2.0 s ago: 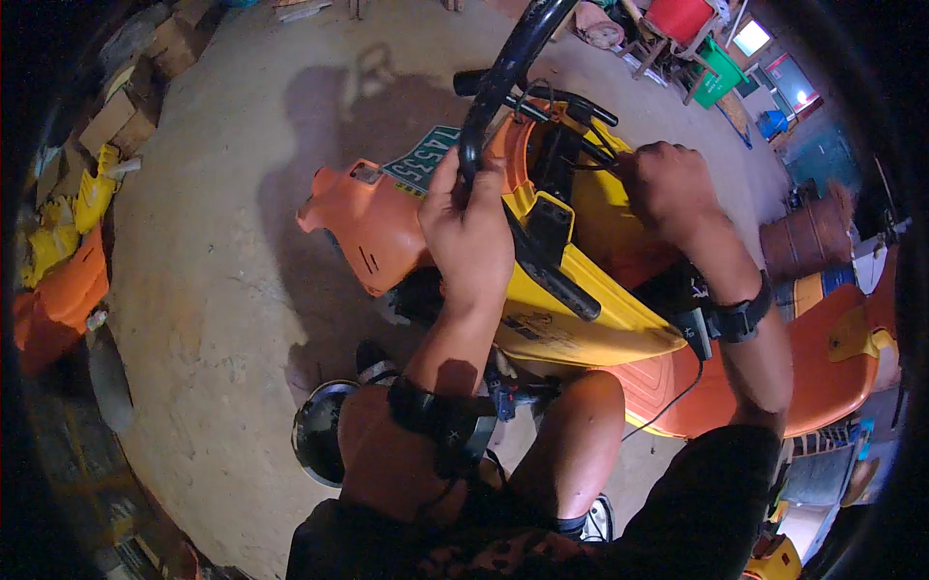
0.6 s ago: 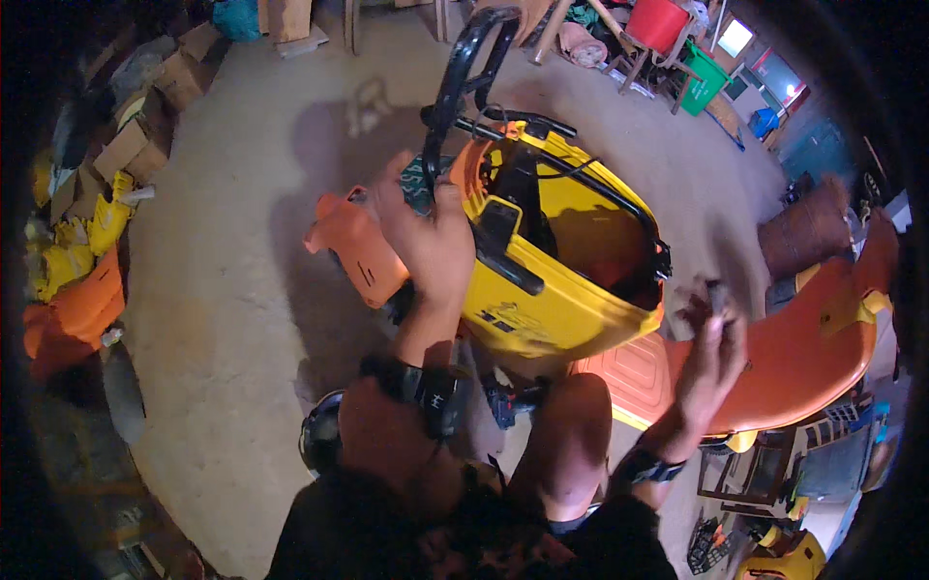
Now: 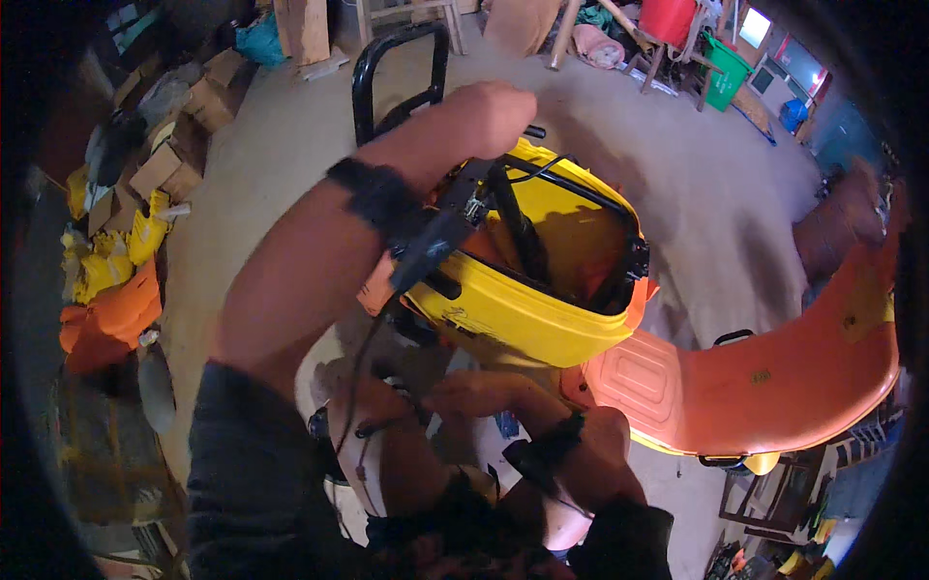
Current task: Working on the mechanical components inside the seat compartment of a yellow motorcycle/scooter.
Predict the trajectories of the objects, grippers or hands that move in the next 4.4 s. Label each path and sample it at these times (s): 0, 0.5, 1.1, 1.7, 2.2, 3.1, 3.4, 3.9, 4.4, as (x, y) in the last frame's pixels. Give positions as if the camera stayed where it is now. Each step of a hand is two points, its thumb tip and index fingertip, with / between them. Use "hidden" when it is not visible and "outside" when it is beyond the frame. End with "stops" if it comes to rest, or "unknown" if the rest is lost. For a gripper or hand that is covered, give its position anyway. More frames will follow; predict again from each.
black metal socket wrench: (399, 419) (385, 404) hidden hidden hidden hidden hidden hidden hidden
left hand: (514, 130)/(518, 120) (485, 143)/(486, 141) (502, 140)/(493, 133) (494, 139)/(484, 132) (492, 139)/(486, 134) (493, 138)/(485, 134) (491, 138)/(488, 132) (495, 139)/(486, 133) (475, 137)/(479, 130)
right hand: (438, 412)/(419, 412) (411, 407)/(414, 420) (414, 388)/(418, 399) (413, 388)/(416, 397) stops

